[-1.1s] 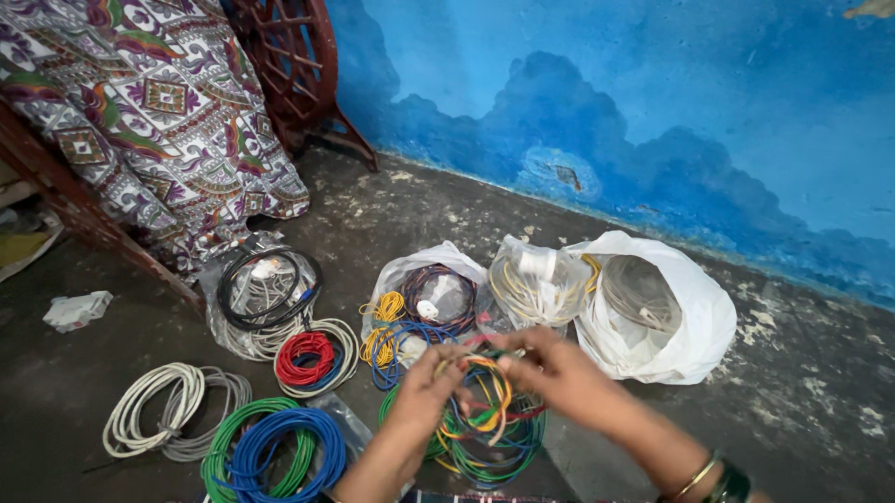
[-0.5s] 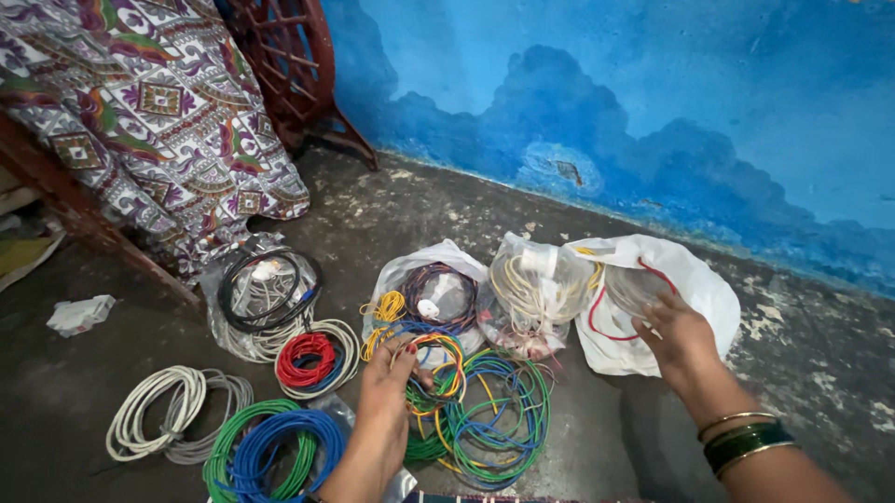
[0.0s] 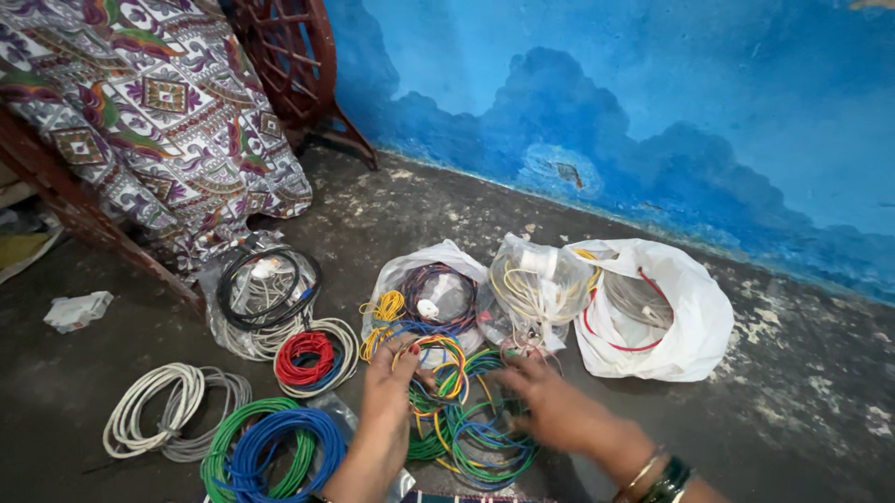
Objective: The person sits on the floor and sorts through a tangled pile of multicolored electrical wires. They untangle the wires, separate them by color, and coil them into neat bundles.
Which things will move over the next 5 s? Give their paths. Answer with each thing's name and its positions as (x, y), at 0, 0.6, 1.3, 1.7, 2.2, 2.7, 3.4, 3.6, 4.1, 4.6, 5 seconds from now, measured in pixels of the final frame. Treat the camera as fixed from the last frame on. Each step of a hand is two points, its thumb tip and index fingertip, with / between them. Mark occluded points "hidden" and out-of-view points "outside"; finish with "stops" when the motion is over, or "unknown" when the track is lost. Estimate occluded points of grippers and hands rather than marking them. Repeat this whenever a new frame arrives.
small multicolored wire coil: (438, 369) (440, 370) (441, 372) (442, 374) (441, 368) (405, 354) (401, 358) (404, 357) (416, 362) (431, 372) (442, 377)
thin red wire piece: (537, 358) (524, 364) (565, 339) (572, 283) (608, 329) stops
left hand: (415, 350)/(418, 343) (417, 350)/(421, 341) (418, 351)/(422, 343) (419, 353)/(423, 345) (418, 350)/(423, 340) (381, 336)/(390, 327) (384, 330)/(392, 319) (389, 333)/(394, 321) (399, 338)/(405, 329) (419, 348)/(424, 338) (433, 348)/(432, 337)
right hand: (516, 420)/(491, 373) (540, 382)/(527, 350) (564, 319)/(556, 312) (585, 288)/(579, 281) (636, 311)/(626, 283) (479, 426)/(450, 375) (546, 384)/(520, 370) (532, 390)/(514, 375) (508, 390)/(497, 380) (473, 359)/(466, 373) (469, 370)/(464, 361)

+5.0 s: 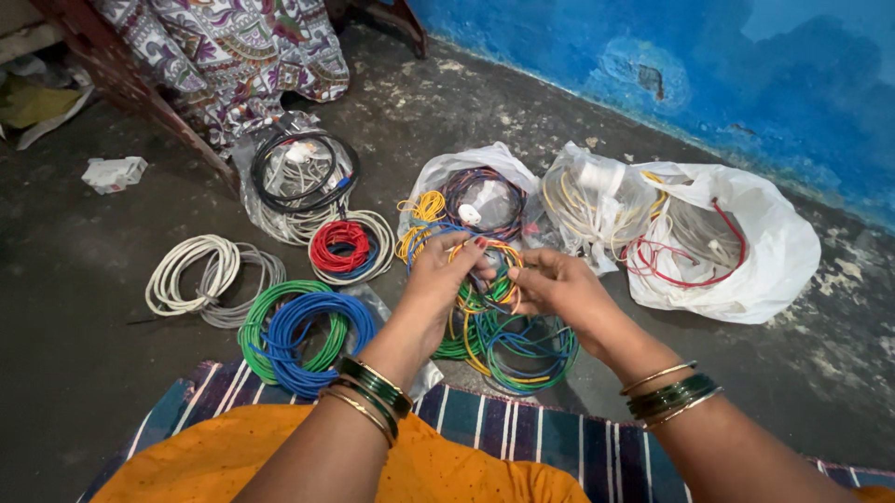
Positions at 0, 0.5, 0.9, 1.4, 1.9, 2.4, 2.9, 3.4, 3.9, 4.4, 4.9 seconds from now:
small multicolored wire coil: (489, 271) (455, 232) (355, 240) (361, 236) (353, 247) stops
tangled green and blue wires: (526, 344) (526, 344) (526, 344) (526, 344) (526, 325) (545, 289) (565, 286) (630, 287) (614, 279) (607, 285) (604, 275)
yellow wire piece: (467, 333) (467, 333) (467, 333) (467, 333) (484, 303) (501, 281) (501, 248) (487, 158) (484, 198) (502, 252) (516, 263)
yellow wire piece: (452, 324) (452, 324) (452, 324) (452, 324) (480, 341) (461, 299) (531, 265) stops
left hand: (477, 245)/(475, 237) (439, 233)/(442, 223) (352, 238)/(321, 220) (367, 233)/(347, 208) (474, 329)/(473, 289) (452, 293)/(458, 290) (460, 255)/(468, 246) (391, 209)/(393, 187) (435, 233)/(440, 219) (477, 275)/(485, 264) (496, 318)/(494, 307)
right hand: (515, 272)/(508, 264) (525, 256)/(514, 242) (533, 257)/(523, 237) (522, 276)/(514, 262) (526, 353)/(513, 323) (584, 241)/(574, 253) (604, 225)/(586, 233) (700, 231)/(676, 227) (694, 228)/(669, 223) (681, 224)/(659, 223) (691, 206)/(665, 208)

